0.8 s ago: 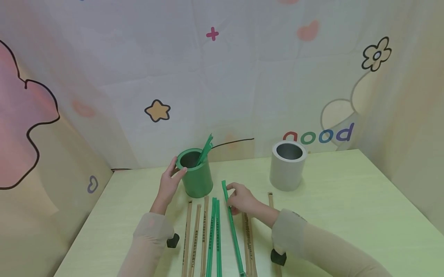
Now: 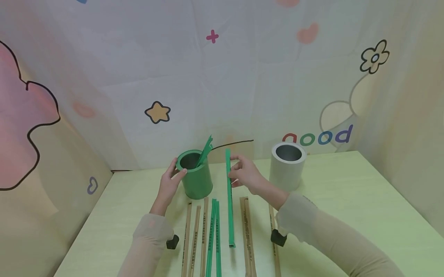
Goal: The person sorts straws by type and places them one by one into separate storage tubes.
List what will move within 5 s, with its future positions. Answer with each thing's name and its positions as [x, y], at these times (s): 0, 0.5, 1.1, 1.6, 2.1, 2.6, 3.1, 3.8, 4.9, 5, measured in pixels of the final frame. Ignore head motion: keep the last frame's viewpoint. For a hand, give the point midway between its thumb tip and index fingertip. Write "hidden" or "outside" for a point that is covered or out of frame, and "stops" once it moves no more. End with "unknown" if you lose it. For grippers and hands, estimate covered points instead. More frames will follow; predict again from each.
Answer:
green wrapped straw: [230, 198] [227, 178] [223, 157] [223, 140] [223, 138] [221, 140] [220, 142] [215, 149] [205, 152] hidden
right hand: [230, 163] [233, 147] [234, 136] [234, 127] [234, 126] [232, 131] [232, 132] [228, 139] [219, 154] [219, 157]

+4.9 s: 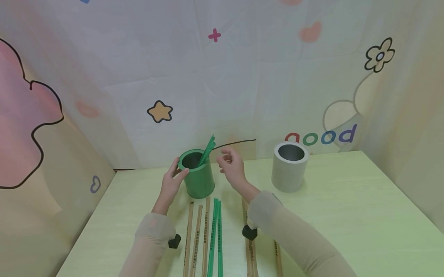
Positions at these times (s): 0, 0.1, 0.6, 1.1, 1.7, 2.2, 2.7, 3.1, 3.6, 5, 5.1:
right hand: [221, 154] [221, 156] [222, 173] [222, 186] [219, 201] [219, 207] [219, 209] [219, 208] [221, 208] [223, 202] [223, 200]

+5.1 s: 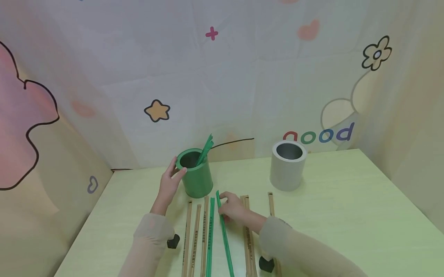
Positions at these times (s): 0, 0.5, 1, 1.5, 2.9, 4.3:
green wrapped straw: [225, 234] [222, 215] [220, 186] [221, 155] [224, 139] [205, 150]
right hand: [221, 199] [221, 176] [225, 150] [232, 128] [237, 130] [213, 151]

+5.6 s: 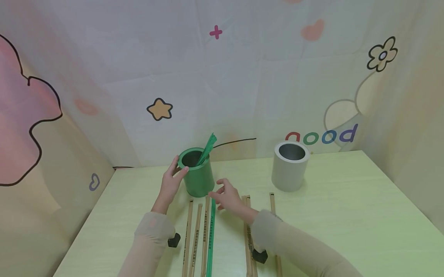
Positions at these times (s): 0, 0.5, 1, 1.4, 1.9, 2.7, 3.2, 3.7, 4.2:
green wrapped straw: [212, 237] [212, 237] [212, 237] [212, 237] [211, 238] [215, 238] [217, 238] [222, 237] [222, 229]
right hand: [216, 184] [216, 194] [215, 200] [214, 204] [213, 208] [214, 207] [216, 210] [220, 209] [221, 196]

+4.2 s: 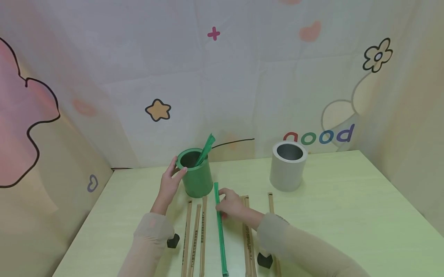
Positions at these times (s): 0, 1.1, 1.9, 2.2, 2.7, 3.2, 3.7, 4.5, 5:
green wrapped straw: [221, 229] [214, 157] [221, 141] [218, 143] [210, 148] [204, 151] [205, 151] hidden hidden
right hand: [219, 197] [224, 142] [230, 133] [228, 135] [219, 141] [210, 149] [211, 160] [222, 168] [241, 158]

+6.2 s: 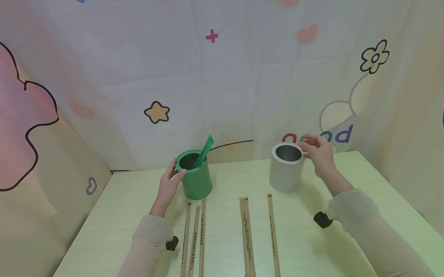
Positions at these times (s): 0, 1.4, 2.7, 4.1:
right hand: [298, 139] [300, 149] [299, 151] [295, 154]

